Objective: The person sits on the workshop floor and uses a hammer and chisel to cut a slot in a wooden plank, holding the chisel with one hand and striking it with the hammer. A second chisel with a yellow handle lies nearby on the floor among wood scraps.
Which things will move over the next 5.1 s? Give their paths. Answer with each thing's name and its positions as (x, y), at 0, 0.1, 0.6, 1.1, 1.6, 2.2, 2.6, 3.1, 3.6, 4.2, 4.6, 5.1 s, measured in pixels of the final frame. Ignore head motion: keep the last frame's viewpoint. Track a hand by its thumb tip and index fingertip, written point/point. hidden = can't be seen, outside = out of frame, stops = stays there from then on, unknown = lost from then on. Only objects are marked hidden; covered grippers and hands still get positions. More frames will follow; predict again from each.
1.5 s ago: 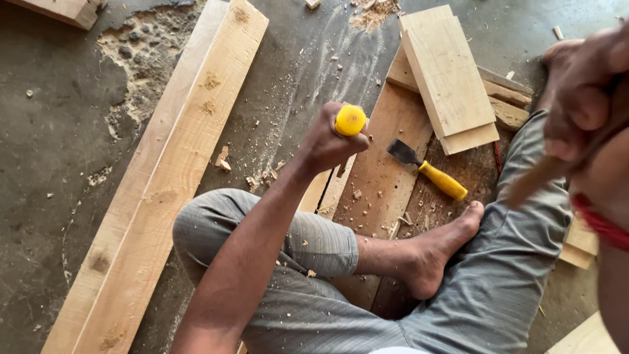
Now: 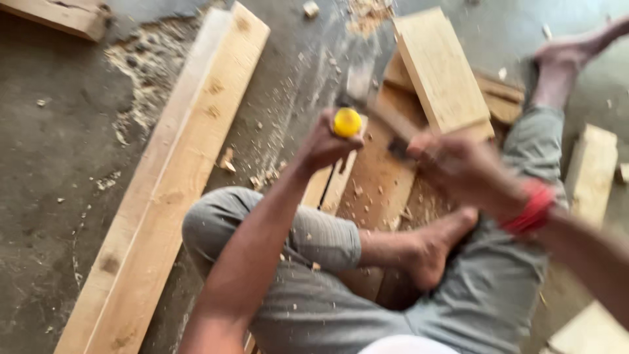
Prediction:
narrow chisel with yellow handle: (346, 125) (346, 127) (345, 128) (344, 129) (347, 131) (347, 130) (345, 133) (346, 138) (359, 123) (326, 122) stops
hammer with wooden handle: (398, 124) (541, 141) (418, 119) (395, 151) (391, 153) (403, 152) (588, 57) (406, 180) (395, 225) (395, 219) stops
left hand: (360, 141)/(354, 137) (360, 143)/(354, 141) (356, 150)/(357, 143) (356, 150)/(357, 142) (356, 149)/(355, 142) (356, 151)/(357, 145) (355, 153)/(354, 146) (361, 152)/(357, 149) (377, 121)/(367, 127) (351, 126)/(342, 127) (347, 108)/(343, 110) (345, 107)/(341, 109)
right hand: (419, 161)/(424, 167) (502, 114)/(487, 124) (447, 149)/(439, 161) (401, 169)/(409, 189) (401, 165)/(408, 171) (412, 173)/(414, 179) (565, 100)/(513, 105) (411, 198)/(417, 217) (391, 236)/(402, 251) (392, 233)/(404, 241) stops

